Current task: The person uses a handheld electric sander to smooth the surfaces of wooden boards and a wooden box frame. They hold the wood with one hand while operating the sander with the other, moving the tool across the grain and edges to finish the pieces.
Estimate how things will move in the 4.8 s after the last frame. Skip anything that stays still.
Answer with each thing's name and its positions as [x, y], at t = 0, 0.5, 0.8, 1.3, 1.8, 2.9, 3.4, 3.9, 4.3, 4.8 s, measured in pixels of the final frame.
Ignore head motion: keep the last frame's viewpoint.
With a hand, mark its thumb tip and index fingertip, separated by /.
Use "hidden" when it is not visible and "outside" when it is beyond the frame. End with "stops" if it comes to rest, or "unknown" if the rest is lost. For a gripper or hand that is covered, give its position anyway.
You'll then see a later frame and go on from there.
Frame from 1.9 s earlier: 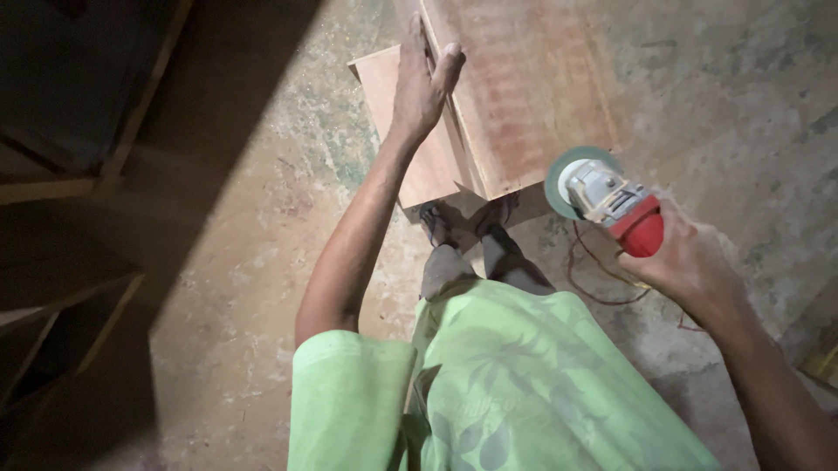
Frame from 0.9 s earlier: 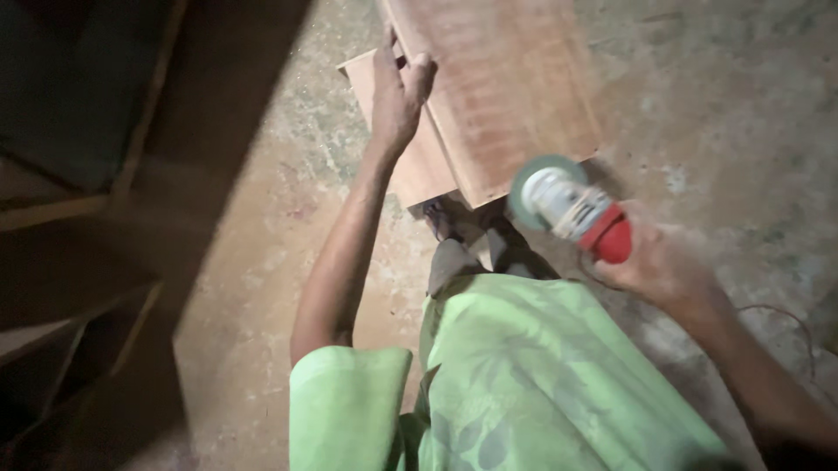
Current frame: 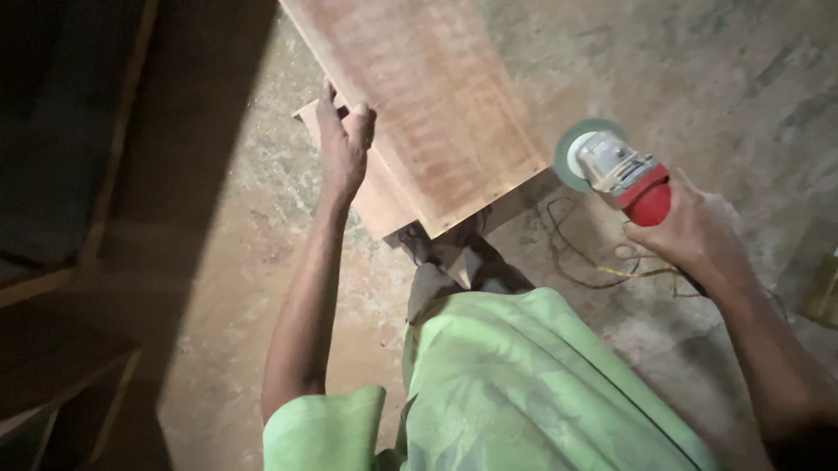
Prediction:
red angle grinder with green sanding disc: [619, 175] [523, 229] [601, 185] [676, 181] [708, 214] [666, 171] [552, 216] [485, 257] [465, 265] [483, 255]
wooden drawer box: [412, 94] [397, 88] [392, 85] [410, 79] [381, 57] [391, 86] [401, 133] [415, 145] stops
left hand: [360, 107]/[327, 78] [358, 109]/[331, 77] [355, 110]/[326, 81] [448, 121]/[449, 99] [501, 152]/[496, 147] [434, 203]/[440, 217] [414, 234]/[416, 240] [383, 180]/[388, 183] [386, 181]/[387, 190] [388, 179]/[386, 190]
right hand: [625, 228]/[657, 180] [555, 274]/[568, 227] [613, 236]/[638, 181] [667, 237]/[711, 201] [681, 255]/[725, 229] [642, 226]/[689, 198] [560, 267]/[581, 212] [500, 292]/[510, 254] [486, 298]/[493, 259] [499, 293]/[512, 251]

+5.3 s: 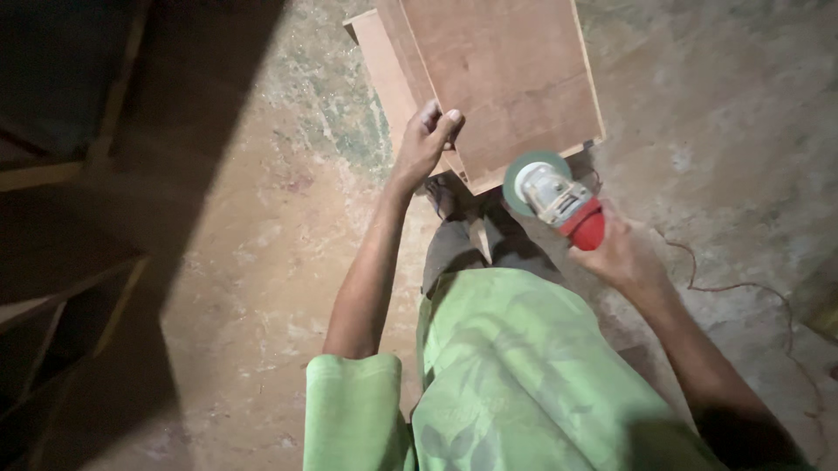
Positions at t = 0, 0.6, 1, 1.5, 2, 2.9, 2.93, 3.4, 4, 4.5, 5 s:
red angle grinder with green sanding disc: [560, 201] [640, 178] [594, 188] [635, 178] [678, 168] [716, 169] [710, 168] [529, 204] [456, 214] [482, 209] [481, 214]
wooden drawer box: [495, 68] [489, 56] [476, 42] [469, 31] [466, 29] [548, 88] [557, 84] [564, 83] [551, 82] stops
left hand: [456, 113]/[454, 124] [450, 114]/[452, 117] [444, 117]/[446, 123] [442, 117]/[444, 125] [433, 117]/[432, 114] [429, 83]/[397, 86] [436, 71]/[404, 74] [405, 68]/[362, 11] [409, 82]/[377, 29] [409, 82]/[379, 31] [400, 88]/[370, 35]
right hand: [571, 246]/[593, 206] [624, 220]/[671, 189] [601, 236]/[627, 191] [632, 223]/[666, 184] [667, 214]/[711, 173] [684, 224]/[733, 185] [677, 226]/[727, 185] [548, 247]/[558, 199] [485, 251]/[488, 206] [501, 252]/[513, 206] [504, 251]/[513, 208]

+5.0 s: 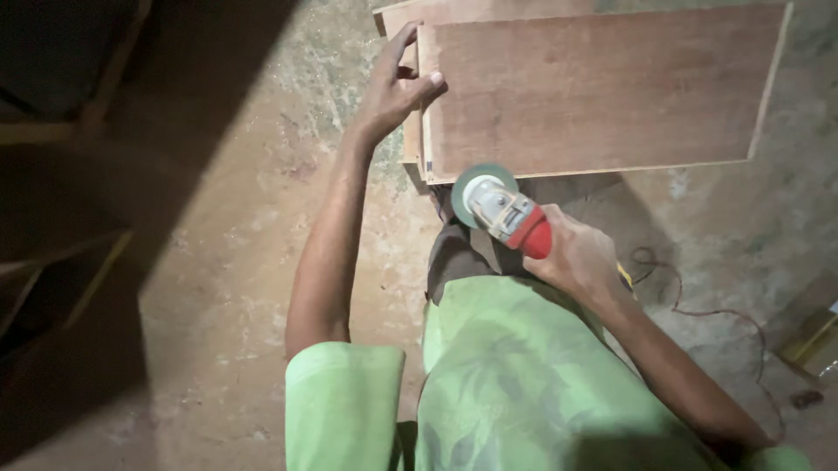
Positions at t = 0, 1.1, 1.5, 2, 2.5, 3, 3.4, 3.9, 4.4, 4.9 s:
red angle grinder with green sanding disc: [507, 215] [695, 207] [638, 211] [737, 203] [680, 211] [769, 205] [695, 214] [805, 245] [794, 252] [794, 216]
wooden drawer box: [596, 94] [579, 95] [593, 95] [584, 90] [586, 89] [584, 91] [589, 88] [584, 114] [496, 26] [590, 52]
left hand: [438, 80]/[413, 23] [423, 79]/[393, 25] [545, 91]/[532, 38] [540, 88]/[529, 39] [536, 88]/[526, 40] [536, 86]/[525, 40] [548, 78]/[540, 33] [608, 39]/[564, 55] [580, 17]/[563, 2] [534, 119]/[482, 73]
right hand: [526, 254]/[539, 212] [683, 253]/[723, 222] [644, 254]/[672, 224] [730, 247]/[768, 222] [687, 256]/[716, 230] [756, 249]/[798, 225] [704, 253]/[728, 231] [774, 282]/[821, 268] [756, 284]/[796, 275] [747, 261]/[790, 243]

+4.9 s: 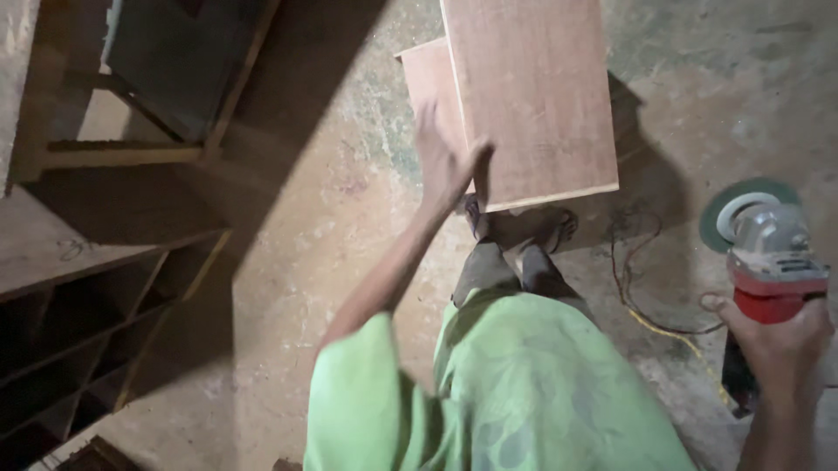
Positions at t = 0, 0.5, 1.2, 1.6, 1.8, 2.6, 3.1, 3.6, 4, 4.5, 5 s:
red angle grinder with green sanding disc: [770, 255] [689, 243] [529, 250] [568, 249] [528, 248] [678, 233] [559, 243] [695, 233] [559, 237] [673, 215] [806, 234]
wooden drawer box: [530, 85] [536, 96] [540, 102] [537, 104] [541, 105] [525, 100] [518, 98] [516, 89] [531, 100] [519, 82] [496, 46]
left hand: [484, 146]/[428, 107] [492, 208]/[473, 168] [487, 152]/[473, 116] [486, 152]/[471, 116] [486, 152]/[472, 117] [474, 156]/[463, 120] [473, 154]/[462, 120] [473, 157]/[463, 125] [477, 166]/[466, 130] [473, 164]/[464, 129] [585, 205]/[620, 180]
right hand: [711, 301]/[769, 286] [651, 291]/[710, 274] [537, 289]/[558, 256] [566, 296]/[600, 257] [534, 287]/[560, 254] [654, 276]/[706, 251] [567, 287]/[596, 249] [670, 278]/[726, 253] [568, 282]/[594, 242] [650, 256]/[708, 219] [758, 274]/[818, 262]

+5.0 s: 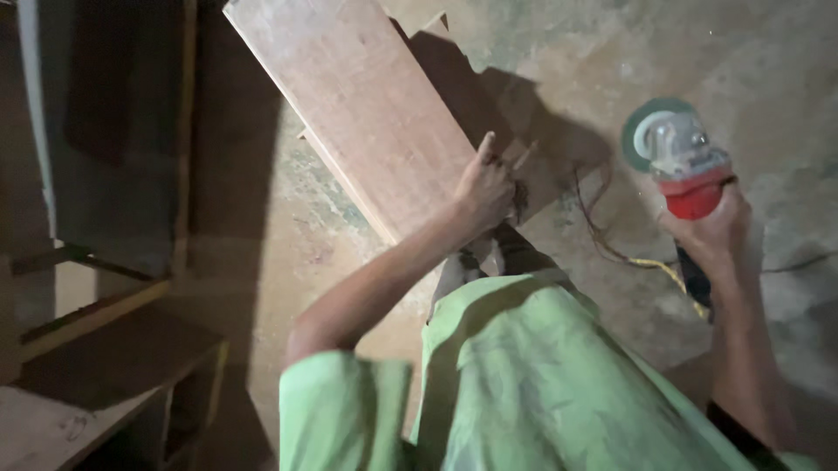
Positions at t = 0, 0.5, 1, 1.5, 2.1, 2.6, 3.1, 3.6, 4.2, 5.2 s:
red angle grinder with green sanding disc: [683, 160] [705, 172] [689, 132] [620, 134] [455, 250] [446, 257] [430, 264] [477, 200] [450, 228] [578, 144]
wooden drawer box: [360, 111] [349, 100] [325, 66] [300, 145] [326, 162] [330, 165] [327, 166] [318, 165] [314, 151] [307, 156]
left hand: [496, 208]/[515, 175] [389, 101]/[367, 98] [325, 171]/[345, 184] [355, 241]/[370, 250] [319, 201]/[319, 194] [325, 201]/[323, 196] [323, 202]/[323, 199] [322, 207]/[321, 202] [324, 210]/[321, 205] [317, 211]/[315, 213]
right hand: [662, 210]/[706, 179] [677, 224]/[720, 193] [664, 189]/[719, 163] [608, 195]/[652, 158] [480, 289]/[479, 238] [473, 294]/[469, 242] [462, 298]/[455, 250] [505, 244]/[507, 186] [485, 263]/[481, 213] [586, 205]/[614, 145]

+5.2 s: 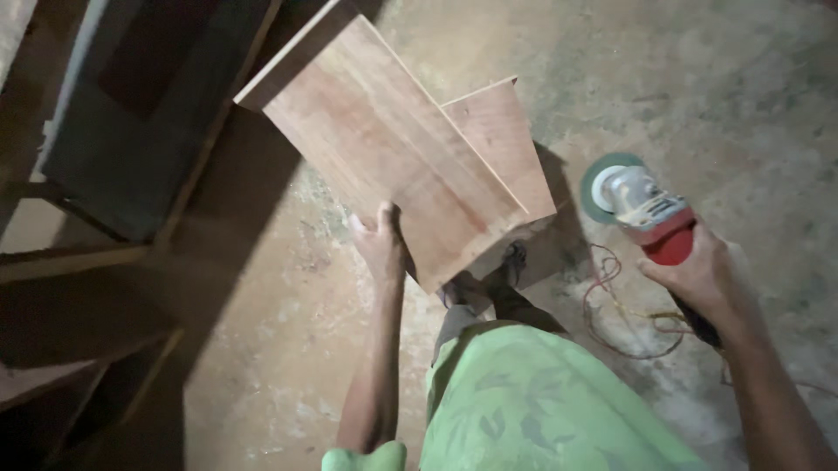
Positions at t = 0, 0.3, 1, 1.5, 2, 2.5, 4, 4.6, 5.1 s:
red angle grinder with green sanding disc: [646, 209] [697, 236] [623, 261] [459, 310] [475, 296] [539, 256] [596, 211] [576, 224] [529, 251]
wooden drawer box: [393, 150] [436, 153] [480, 165] [457, 175] [465, 178] [471, 178] [445, 189] [445, 187] [459, 179]
left hand: [385, 203]/[377, 207] [406, 197]/[405, 185] [389, 154]/[375, 150] [347, 185]/[349, 186] [352, 187]/[349, 189] [346, 190]/[348, 189] [321, 207]/[320, 207] [323, 204]/[322, 207] [329, 203]/[329, 208]
right hand: [643, 264]/[677, 219] [676, 285]/[718, 252] [624, 321]/[664, 280] [490, 348]/[481, 295] [504, 340]/[505, 287] [561, 302]/[573, 254] [612, 260]/[640, 223] [594, 271]/[620, 230] [553, 299]/[571, 258]

